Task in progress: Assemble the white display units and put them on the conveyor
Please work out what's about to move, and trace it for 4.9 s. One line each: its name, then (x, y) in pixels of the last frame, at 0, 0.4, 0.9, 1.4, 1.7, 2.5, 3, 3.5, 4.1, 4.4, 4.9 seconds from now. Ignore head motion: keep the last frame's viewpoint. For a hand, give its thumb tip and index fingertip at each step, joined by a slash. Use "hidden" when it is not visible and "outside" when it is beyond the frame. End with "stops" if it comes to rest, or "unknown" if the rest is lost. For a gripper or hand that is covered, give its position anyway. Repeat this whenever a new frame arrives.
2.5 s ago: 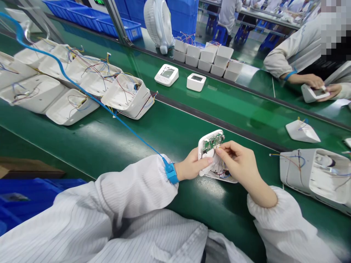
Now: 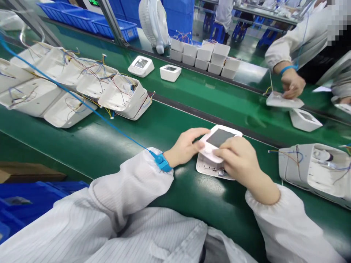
white display front panel with circuit board: (220, 140) (211, 138) (211, 142) (211, 141) (212, 142) (215, 144) (214, 143) (215, 143) (215, 144) (215, 145) (217, 147)
left hand: (208, 145)/(213, 132) (211, 163)/(215, 127) (213, 165)/(215, 130) (211, 166)/(215, 131) (212, 165)/(217, 131) (214, 166)/(222, 135) (214, 166)/(221, 134) (214, 166)/(221, 134) (214, 166)/(221, 134) (215, 169)/(222, 135) (218, 170)/(219, 135)
right hand: (218, 153)/(214, 158) (225, 143)/(225, 137) (216, 150)/(215, 151) (211, 149)/(211, 151) (213, 148)/(211, 151) (211, 149)/(210, 152) (222, 164)/(218, 167) (223, 161)/(217, 161) (220, 172)/(218, 173) (218, 171)/(219, 173) (217, 153)/(215, 154)

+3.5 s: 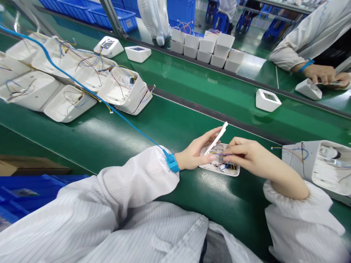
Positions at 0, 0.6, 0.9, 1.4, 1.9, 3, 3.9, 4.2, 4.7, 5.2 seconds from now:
white display front panel with circuit board: (217, 139) (217, 139) (217, 140) (218, 143) (223, 156) (222, 161) (216, 150) (216, 152) (213, 145) (212, 131)
white base housing with wires: (220, 162) (220, 162) (220, 162) (220, 162) (230, 164) (232, 168) (226, 145) (225, 147) (221, 141) (217, 136)
left hand: (216, 162)/(224, 129) (216, 162)/(224, 129) (217, 164)/(224, 131) (220, 166)/(222, 131) (217, 172)/(234, 148) (213, 169)/(229, 146) (212, 141)/(213, 141) (214, 145)/(216, 143) (210, 137)/(212, 136) (199, 124)/(202, 124)
right hand: (224, 157)/(219, 157) (222, 168)/(219, 169) (220, 167)/(221, 169) (219, 149)/(217, 150) (224, 151)/(220, 150) (223, 132)/(219, 131) (222, 134)/(222, 127) (219, 135)/(221, 133) (222, 134)/(221, 126) (223, 139)/(217, 125)

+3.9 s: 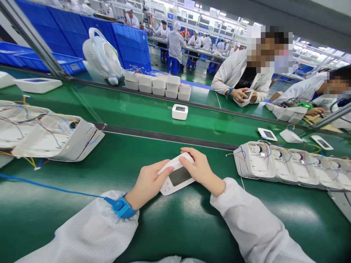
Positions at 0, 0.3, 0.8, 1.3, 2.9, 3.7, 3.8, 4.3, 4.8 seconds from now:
white display front panel with circuit board: (178, 175) (179, 177) (175, 170) (172, 157) (186, 115) stops
white base housing with wires: (178, 169) (178, 171) (175, 166) (173, 162) (185, 120) stops
white base housing with wires: outside outside outside outside outside outside outside (142, 191) (190, 172)
white display front panel with circuit board: (267, 134) (267, 134) (267, 134) (267, 134) (267, 134) (267, 134) (267, 134) (267, 134) (235, 127)
left hand: (172, 167)/(175, 166) (174, 170)/(178, 168) (169, 164)/(173, 161) (155, 155)/(162, 152) (170, 170)/(172, 164) outside outside (123, 212)/(134, 197) (185, 186)/(190, 166)

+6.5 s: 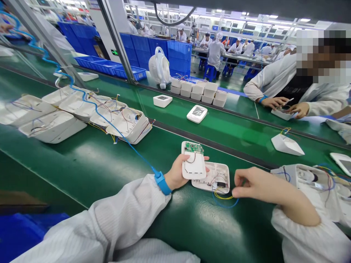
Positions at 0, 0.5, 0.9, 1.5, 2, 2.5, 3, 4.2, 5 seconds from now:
white display front panel with circuit board: (194, 160) (195, 162) (196, 163) (196, 164) (196, 162) (200, 165) (201, 164) (205, 160) (200, 156)
left hand: (190, 155)/(207, 158) (197, 163)/(205, 157) (199, 167)/(205, 157) (198, 169)/(207, 158) (196, 166)/(208, 156) (203, 172)/(208, 160) (204, 172)/(207, 168) (210, 183)/(206, 147) (201, 176)/(205, 148)
right hand: (231, 191)/(238, 189) (204, 165)/(203, 164) (206, 161)/(208, 156) (209, 162)/(211, 160) (213, 157)/(213, 159) (207, 164)/(206, 168) (207, 161)/(209, 162) (207, 167)/(201, 163) (205, 164)/(205, 165)

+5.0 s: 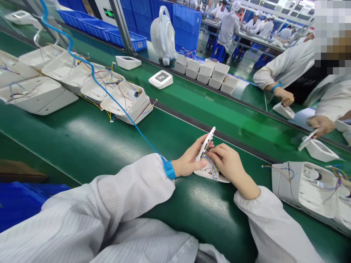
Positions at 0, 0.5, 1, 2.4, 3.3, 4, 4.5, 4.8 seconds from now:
white display front panel with circuit board: (206, 144) (207, 144) (210, 145) (213, 148) (214, 152) (217, 164) (217, 165) (215, 159)
left hand: (206, 165)/(211, 137) (208, 165)/(214, 137) (210, 165)/(216, 139) (213, 167)/(219, 141) (215, 175)/(216, 140) (212, 184)/(223, 155) (213, 186)/(221, 152) (214, 175)/(218, 145)
right hand: (209, 153)/(208, 153) (210, 152)/(208, 154) (210, 153)/(208, 157) (210, 158)/(209, 160) (216, 156)/(214, 157) (222, 144)/(218, 143) (218, 144)/(215, 142) (217, 142)/(216, 140)

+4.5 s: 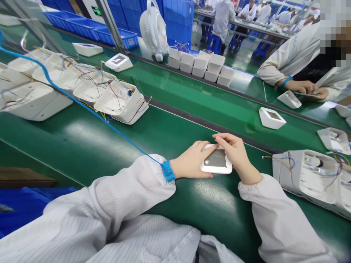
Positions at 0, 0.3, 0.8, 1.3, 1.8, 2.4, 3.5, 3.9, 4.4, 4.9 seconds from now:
white base housing with wires: (216, 166) (213, 160) (209, 148) (211, 150) (208, 144) (209, 145) (207, 143) (208, 141) (239, 125) (244, 117)
white display front panel with circuit board: (216, 159) (213, 153) (211, 157) (212, 161) (209, 151) (210, 148) (208, 151) (208, 148) (239, 120) (245, 112)
left hand: (213, 179)/(220, 146) (214, 169)/(215, 139) (210, 148)/(213, 145) (211, 153)/(214, 147) (205, 141)/(208, 139) (202, 136)/(206, 137) (211, 153)/(203, 137) (209, 149)/(203, 129) (208, 154)/(210, 141) (209, 156)/(210, 150)
right hand: (215, 138)/(213, 137) (215, 136)/(214, 134) (217, 138)/(215, 132) (217, 140)/(215, 141) (218, 138)/(219, 129) (222, 137)/(214, 131) (209, 151)/(208, 140) (211, 148)/(211, 136) (248, 124)/(240, 131) (225, 136)/(223, 135)

